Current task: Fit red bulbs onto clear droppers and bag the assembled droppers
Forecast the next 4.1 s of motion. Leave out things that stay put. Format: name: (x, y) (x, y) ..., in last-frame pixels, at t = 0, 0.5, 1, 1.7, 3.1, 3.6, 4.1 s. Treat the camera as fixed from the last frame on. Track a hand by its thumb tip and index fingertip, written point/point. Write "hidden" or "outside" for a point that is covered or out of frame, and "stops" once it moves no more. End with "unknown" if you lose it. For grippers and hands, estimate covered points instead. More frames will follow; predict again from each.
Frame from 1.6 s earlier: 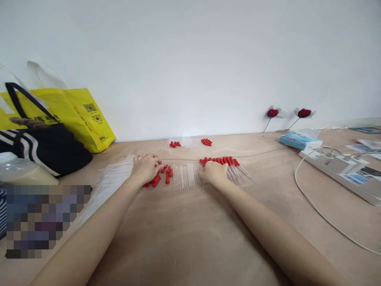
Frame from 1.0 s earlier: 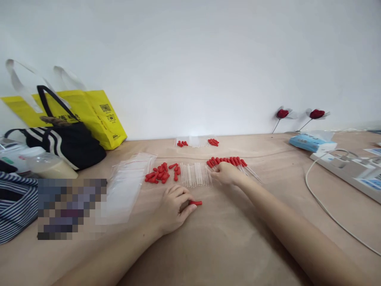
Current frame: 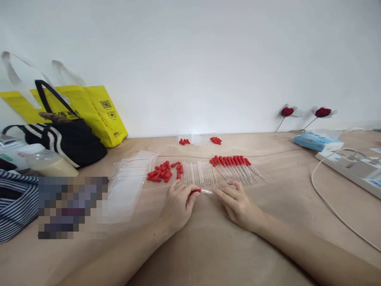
red rubber bulb: (196, 191) (197, 193) (201, 202) (198, 201) (213, 161) stops
clear dropper tube: (209, 192) (207, 195) (210, 202) (210, 201) (217, 172) (217, 172) hidden
left hand: (197, 193)/(199, 193) (198, 194)/(200, 196) (203, 204)/(205, 208) (203, 207)/(204, 200) (196, 200)/(198, 195) (195, 198)/(197, 196) (166, 159)/(166, 160)
right hand: (227, 200)/(210, 191) (222, 201)/(206, 193) (222, 203)/(213, 204) (216, 201)/(211, 203) (218, 167)/(219, 172) (217, 167)/(219, 168) (215, 174)/(217, 176)

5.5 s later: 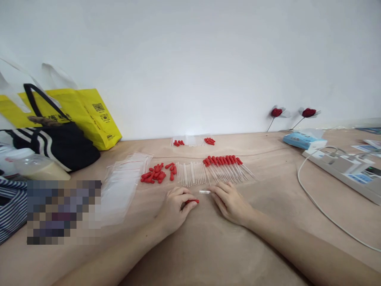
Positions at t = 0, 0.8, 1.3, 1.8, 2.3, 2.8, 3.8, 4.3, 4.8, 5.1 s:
red rubber bulb: (193, 202) (192, 200) (194, 208) (194, 202) (205, 162) (205, 162) (204, 165) (204, 169) (204, 164) (201, 161)
clear dropper tube: (207, 191) (202, 200) (203, 207) (205, 201) (211, 173) (209, 172) hidden hidden hidden hidden
red rubber bulb: (172, 177) (172, 177) (172, 177) (172, 177) (172, 177) (172, 177) (168, 176) (175, 184) (193, 205) (192, 204)
left hand: (195, 201)/(198, 202) (194, 199)/(197, 202) (199, 209)/(201, 212) (194, 205)/(196, 204) (190, 199)/(190, 191) (190, 201)/(191, 199) (171, 177)/(166, 177) (175, 184)/(173, 185) (192, 206)/(190, 208) (192, 207)/(193, 206)
right hand: (214, 196)/(207, 193) (212, 202)/(201, 202) (211, 207)/(205, 210) (210, 202)/(205, 200) (212, 172)/(211, 169) (209, 171)/(207, 171) (208, 178)/(209, 181) (212, 179)/(213, 181) (210, 173)/(212, 176) (208, 167)/(212, 170)

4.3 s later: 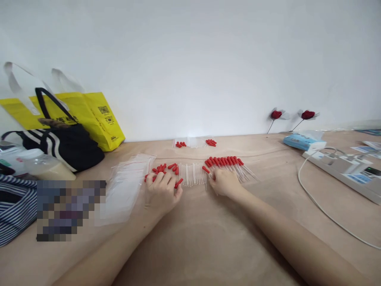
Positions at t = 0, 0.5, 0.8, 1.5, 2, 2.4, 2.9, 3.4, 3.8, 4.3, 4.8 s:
red rubber bulb: (206, 169) (206, 164) (203, 161) stops
red rubber bulb: (179, 183) (196, 203) (195, 203) (194, 196) (194, 193) (195, 194) (195, 199) (200, 204) (196, 188) stops
clear dropper tube: hidden hidden (209, 185) (209, 183) (209, 195) (206, 196) (205, 199) (207, 204) (204, 188) stops
left hand: (178, 183)/(176, 184) (195, 204)/(192, 206) (195, 205)/(195, 205) (194, 197)/(195, 197) (193, 196)/(198, 193) (195, 196)/(199, 196) (198, 198)/(200, 201) (202, 205)/(204, 209) (199, 188)/(200, 188) stops
right hand: (213, 179)/(214, 180) (211, 173)/(214, 176) (210, 168)/(214, 170) (209, 175)/(214, 180) (213, 196)/(212, 197) (210, 198)/(209, 201) (213, 199)/(207, 202) (211, 205)/(214, 210) (207, 189)/(204, 187) (211, 190)/(205, 190) (207, 191)/(202, 191)

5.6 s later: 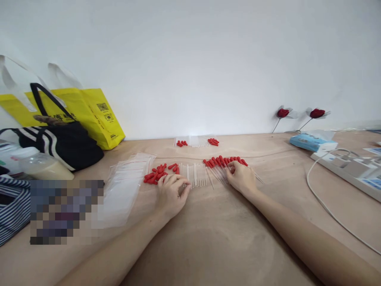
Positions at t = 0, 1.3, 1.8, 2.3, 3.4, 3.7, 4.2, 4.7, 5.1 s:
red rubber bulb: hidden (179, 171) (199, 199) (197, 190) (199, 202) (199, 202) (198, 200) (196, 192) (230, 157)
clear dropper tube: hidden (215, 178) (214, 186) (209, 190) (207, 201) (207, 201) (207, 199) (207, 192) (235, 168)
red rubber bulb: (172, 167) (172, 165) (178, 155) stops
left hand: (188, 186)/(189, 187) (176, 175)/(176, 175) (199, 202)/(202, 194) (198, 193)/(199, 194) (203, 203)/(203, 205) (203, 204)/(203, 205) (203, 202)/(203, 203) (199, 198)/(198, 190) (194, 196)/(196, 185)
right hand: (228, 168)/(229, 167) (220, 180)/(215, 182) (223, 189)/(216, 188) (218, 194)/(210, 190) (218, 201)/(210, 202) (217, 201)/(208, 203) (213, 201)/(207, 202) (216, 195)/(208, 191) (236, 168)/(234, 164)

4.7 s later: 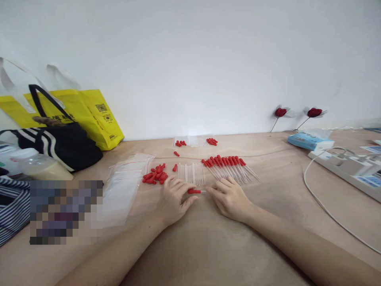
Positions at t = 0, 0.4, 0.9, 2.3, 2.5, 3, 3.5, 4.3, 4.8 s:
red rubber bulb: (194, 191) (228, 156) (230, 160) hidden hidden hidden hidden hidden hidden
clear dropper tube: (205, 191) (233, 167) (234, 170) hidden hidden hidden hidden hidden hidden
red rubber bulb: (176, 154) (176, 154) (176, 154) (190, 199) (189, 198) (196, 194) (193, 192) (195, 199) (196, 202)
clear dropper tube: hidden hidden hidden hidden (205, 172) (208, 190) (205, 192) (204, 199) (204, 201)
left hand: (197, 197)/(196, 189) (193, 195)/(194, 185) (184, 182)/(185, 182) (190, 200)/(191, 201) (190, 199)/(190, 199) (194, 196)/(200, 192) (192, 195)/(197, 192) (198, 200)/(200, 204) (200, 203)/(200, 206)
right hand: (214, 194)/(206, 190) (234, 168)/(232, 164) (233, 168)/(233, 170) (204, 171)/(207, 174) (204, 168)/(207, 173) (222, 196)/(208, 189) (214, 198)/(202, 190) (216, 200)/(204, 199) (212, 200)/(204, 202)

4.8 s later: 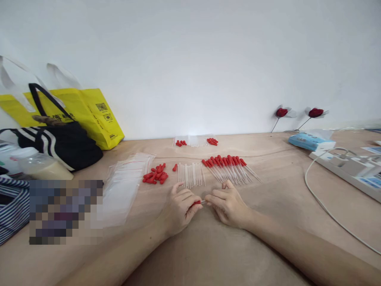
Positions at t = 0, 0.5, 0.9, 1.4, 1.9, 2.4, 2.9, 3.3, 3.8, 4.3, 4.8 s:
red rubber bulb: (196, 203) (196, 203) (196, 203) (191, 198) (203, 163) stops
clear dropper tube: (205, 202) (204, 202) (205, 201) (203, 198) (208, 172) hidden hidden hidden hidden hidden hidden
red rubber bulb: (175, 168) (175, 168) (175, 168) (175, 168) (175, 166) (175, 165) (191, 200) (195, 199) (195, 198) (196, 201) (198, 209)
clear dropper tube: hidden hidden hidden hidden hidden hidden (201, 175) (213, 179) (207, 197) (205, 200) (206, 208)
left hand: (200, 204)/(201, 206) (200, 203)/(201, 206) (201, 203)/(203, 204) (196, 199)/(199, 197) (177, 167)/(172, 171) (175, 164)/(171, 170) (189, 201)/(189, 203) (194, 201)/(198, 201) (198, 200)/(199, 199) (198, 201)/(200, 203) (201, 209)/(202, 211)
right hand: (212, 201)/(205, 203) (212, 202)/(205, 204) (210, 202)/(204, 204) (207, 199)/(202, 202) (206, 170)/(205, 168) (202, 172)/(204, 173) (200, 171)/(202, 171) (217, 182)/(214, 184) (215, 203)/(205, 197) (218, 201)/(203, 199) (215, 207)/(206, 209)

